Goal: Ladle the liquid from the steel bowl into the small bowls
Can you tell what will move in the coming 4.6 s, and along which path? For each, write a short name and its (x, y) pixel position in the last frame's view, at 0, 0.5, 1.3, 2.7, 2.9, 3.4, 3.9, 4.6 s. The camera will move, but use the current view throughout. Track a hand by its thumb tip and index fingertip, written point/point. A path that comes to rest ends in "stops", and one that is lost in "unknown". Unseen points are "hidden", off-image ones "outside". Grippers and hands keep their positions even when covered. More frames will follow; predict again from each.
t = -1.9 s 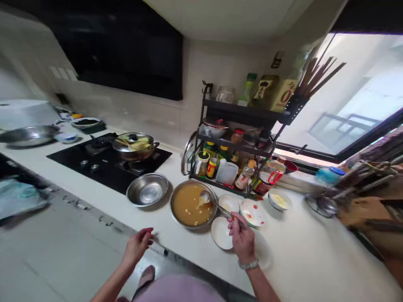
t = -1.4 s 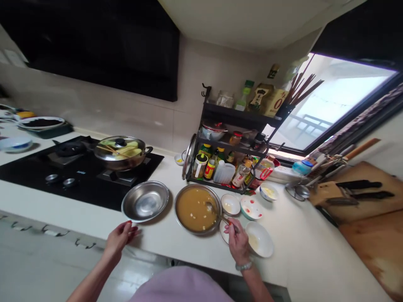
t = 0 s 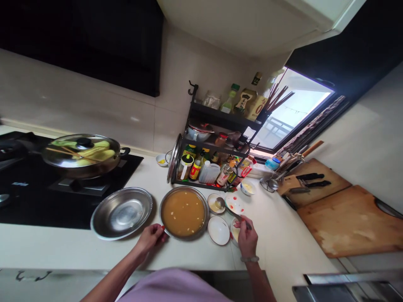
metal ladle: (232, 213) (214, 218) (235, 214) (224, 216) (232, 212) (232, 208) (214, 219) (235, 213)
right hand: (242, 219)/(241, 217) (225, 225)/(221, 222) (252, 216)/(250, 217) (240, 218)/(239, 218) (248, 216)/(247, 217) (241, 222)/(237, 216) (226, 221)/(223, 220) (252, 216)/(251, 217)

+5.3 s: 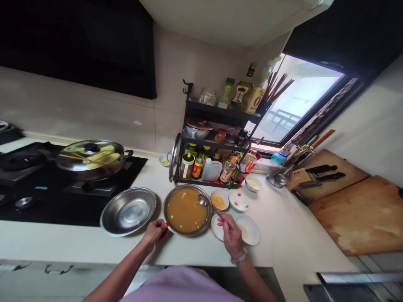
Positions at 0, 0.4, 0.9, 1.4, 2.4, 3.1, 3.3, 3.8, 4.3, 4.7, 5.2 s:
metal ladle: (214, 211) (204, 215) (219, 213) (237, 207) (203, 210) (230, 208) (238, 208) (231, 205) (214, 212) (221, 211) (238, 207)
right hand: (223, 221)/(220, 215) (214, 218)/(211, 216) (235, 213)/(235, 214) (253, 210)/(252, 211) (215, 212)/(211, 210) (246, 211)/(246, 212) (254, 210)/(253, 211) (239, 220)/(236, 214) (226, 215)/(224, 213) (238, 212)/(237, 212) (247, 211)/(246, 209)

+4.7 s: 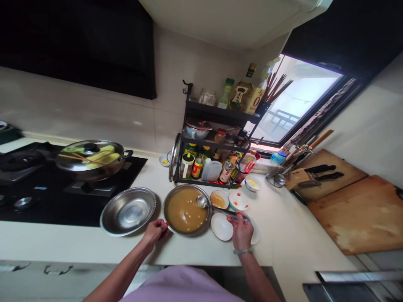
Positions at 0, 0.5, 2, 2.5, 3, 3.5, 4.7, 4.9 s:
metal ladle: (220, 211) (237, 207) (236, 208) (227, 206) (203, 210) (216, 209) (219, 207) (204, 212)
right hand: (238, 212)/(237, 212) (247, 210)/(246, 208) (253, 210)/(252, 212) (236, 218)/(231, 211) (213, 212)/(209, 210) (233, 210)/(230, 210) (230, 221)/(223, 215) (213, 222)/(205, 218)

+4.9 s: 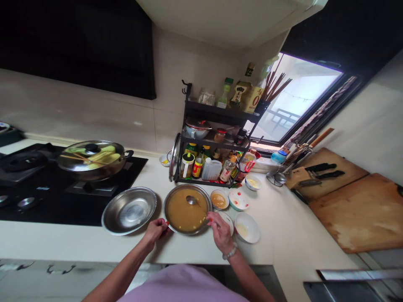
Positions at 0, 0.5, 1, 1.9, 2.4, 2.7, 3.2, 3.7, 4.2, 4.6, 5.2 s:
metal ladle: (203, 211) (205, 215) (197, 220) (213, 208) (211, 213) (220, 211) (229, 207) (233, 205) (210, 216) (216, 215) (237, 205)
right hand: (213, 221)/(205, 217) (216, 215)/(210, 214) (208, 229)/(200, 225) (223, 212)/(218, 209) (223, 214)/(219, 212) (234, 209)/(233, 210) (246, 208)/(246, 209) (240, 214)/(238, 210) (223, 220)/(219, 217) (232, 213)/(232, 214) (252, 208)/(250, 208)

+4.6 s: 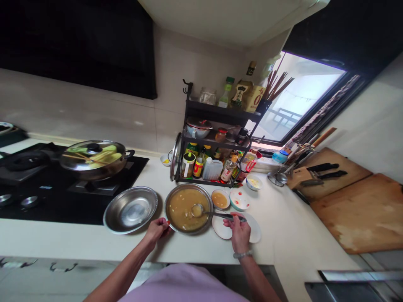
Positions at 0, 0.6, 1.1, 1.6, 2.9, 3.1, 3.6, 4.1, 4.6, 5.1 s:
metal ladle: (217, 215) (239, 205) (216, 207) (221, 211) (211, 209) (200, 212) (212, 215) (222, 211) (225, 211) (225, 211)
right hand: (234, 212)/(233, 214) (253, 208)/(251, 208) (228, 218)/(222, 212) (238, 211)/(236, 212) (223, 218)/(218, 212) (210, 221)/(203, 218) (228, 212)/(226, 213) (238, 210)/(238, 212) (241, 210)/(240, 212) (242, 211)/(241, 212)

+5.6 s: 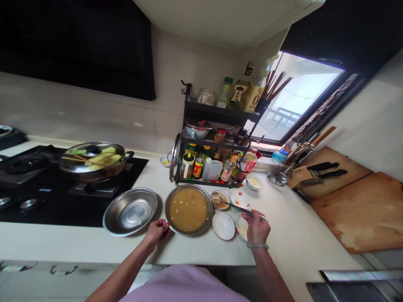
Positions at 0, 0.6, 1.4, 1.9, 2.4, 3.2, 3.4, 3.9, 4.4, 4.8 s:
metal ladle: (236, 206) (219, 205) (219, 210) (252, 206) (251, 207) (202, 206) (208, 207) (218, 211) (234, 208) (258, 208)
right hand: (253, 209)/(253, 211) (230, 215)/(227, 209) (235, 210)/(236, 211) (269, 210)/(270, 212) (258, 218)/(255, 213) (208, 211)/(205, 208) (218, 207)/(216, 206) (234, 212)/(234, 213) (251, 210)/(252, 211) (274, 211)/(274, 214)

